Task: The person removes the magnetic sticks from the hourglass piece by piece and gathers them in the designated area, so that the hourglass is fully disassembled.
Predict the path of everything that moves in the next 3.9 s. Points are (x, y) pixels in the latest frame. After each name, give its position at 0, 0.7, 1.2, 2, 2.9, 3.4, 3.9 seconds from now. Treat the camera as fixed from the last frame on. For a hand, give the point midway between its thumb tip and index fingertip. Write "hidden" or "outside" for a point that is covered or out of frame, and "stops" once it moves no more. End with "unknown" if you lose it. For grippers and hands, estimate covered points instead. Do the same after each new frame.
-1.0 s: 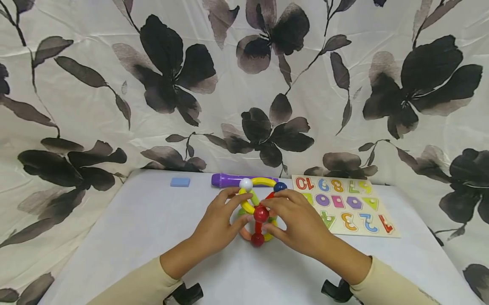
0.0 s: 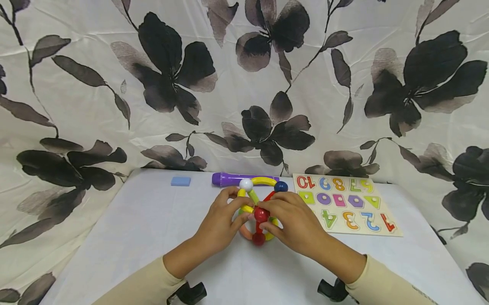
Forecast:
yellow curved magnetic stick: (244, 202) (238, 207) (222, 206) (192, 218) (167, 225) (160, 230) hidden
left hand: (246, 212) (243, 213) (226, 212) (194, 216) (166, 222) (160, 225) (180, 207)

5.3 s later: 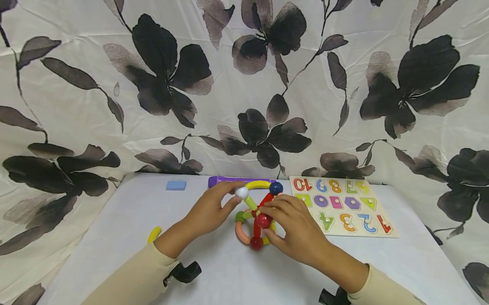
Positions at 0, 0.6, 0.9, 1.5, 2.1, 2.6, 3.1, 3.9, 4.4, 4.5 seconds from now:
red magnetic ball: (264, 220) (275, 215) (278, 211) (281, 202) (282, 199) (281, 199) (282, 199) (283, 200) (289, 198) (292, 197)
pink curved magnetic stick: hidden (278, 191) (277, 189) (271, 184) (269, 183) (268, 183) (270, 183) stops
white magnetic ball: (241, 192) (240, 201) (242, 205) (248, 212) (251, 214) stops
left hand: (237, 193) (234, 202) (233, 207) (238, 215) (237, 212) (246, 186) (252, 186) stops
right hand: (255, 221) (266, 215) (270, 211) (274, 201) (272, 200) (269, 199) (270, 199) (271, 200) (277, 199) (280, 198)

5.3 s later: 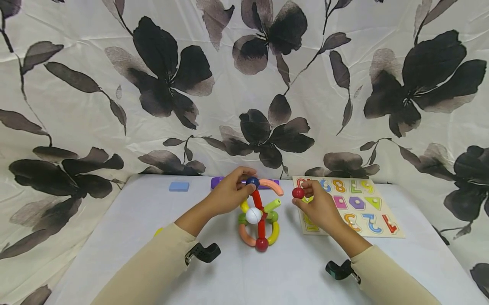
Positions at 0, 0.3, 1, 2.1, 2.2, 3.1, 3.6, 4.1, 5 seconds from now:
light green straight magnetic stick: (272, 206) (272, 206) (272, 206) (272, 206) (272, 206) (272, 206) (272, 205) (272, 205) (289, 213)
left hand: (249, 179) (246, 180) (240, 187) (238, 198) stops
right hand: (290, 192) (286, 190) (282, 190) (281, 191) (281, 190) (267, 208) (262, 207) (260, 208) (278, 215)

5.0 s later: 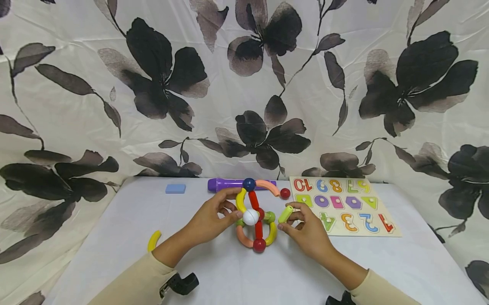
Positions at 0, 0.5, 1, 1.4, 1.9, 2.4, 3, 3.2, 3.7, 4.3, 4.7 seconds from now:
light green straight magnetic stick: (286, 214) (306, 224) (321, 242) (327, 255) (324, 258) (325, 264) stops
white magnetic ball: (251, 217) (251, 217) (251, 217) (251, 217) (251, 217) (251, 217) (251, 217) (251, 217) (252, 218) (254, 217) (261, 216)
left hand: (235, 201) (236, 201) (236, 201) (235, 201) (236, 202) (236, 201) (235, 201) (236, 201) (235, 197) (237, 186) (236, 187)
right hand: (275, 216) (297, 224) (310, 243) (317, 255) (312, 258) (310, 250) (270, 222) (252, 219) (245, 219) (247, 219) (254, 216)

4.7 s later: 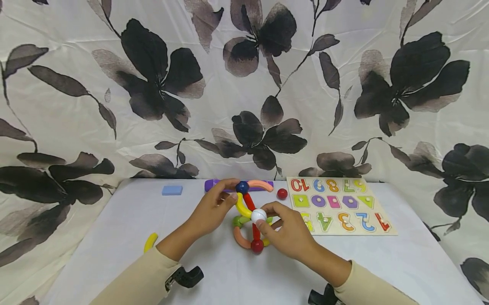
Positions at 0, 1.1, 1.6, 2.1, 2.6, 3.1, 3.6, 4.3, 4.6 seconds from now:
pink curved magnetic stick: (261, 184) (244, 185) (240, 188) (242, 187) (241, 187) (237, 184) (225, 187) (192, 202) (172, 210)
white magnetic ball: (258, 217) (273, 204) (275, 200) stops
left hand: (232, 188) (226, 199) (227, 204) (227, 194) (230, 195) (229, 196) (220, 198) (189, 214) (170, 220)
right hand: (251, 216) (267, 200) (268, 193) stops

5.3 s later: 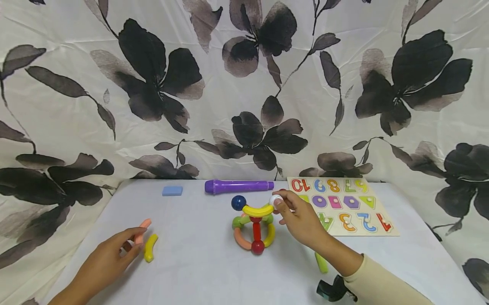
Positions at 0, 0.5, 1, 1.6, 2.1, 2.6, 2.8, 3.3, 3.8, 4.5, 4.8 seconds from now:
pink curved magnetic stick: (142, 229) (141, 242) (142, 245) stops
white magnetic ball: (275, 201) (275, 200) (275, 201) (275, 201) (275, 201) (275, 201) (276, 202) (276, 203) (277, 202) (291, 198) (301, 200)
left hand: (142, 235) (137, 245) (138, 251) (148, 233) (204, 213) (241, 211) (241, 211) (240, 210) (240, 209) (239, 204) (238, 203)
right hand: (265, 197) (265, 197) (265, 197) (265, 198) (265, 197) (265, 198) (265, 198) (265, 204) (265, 203) (279, 200) (289, 200)

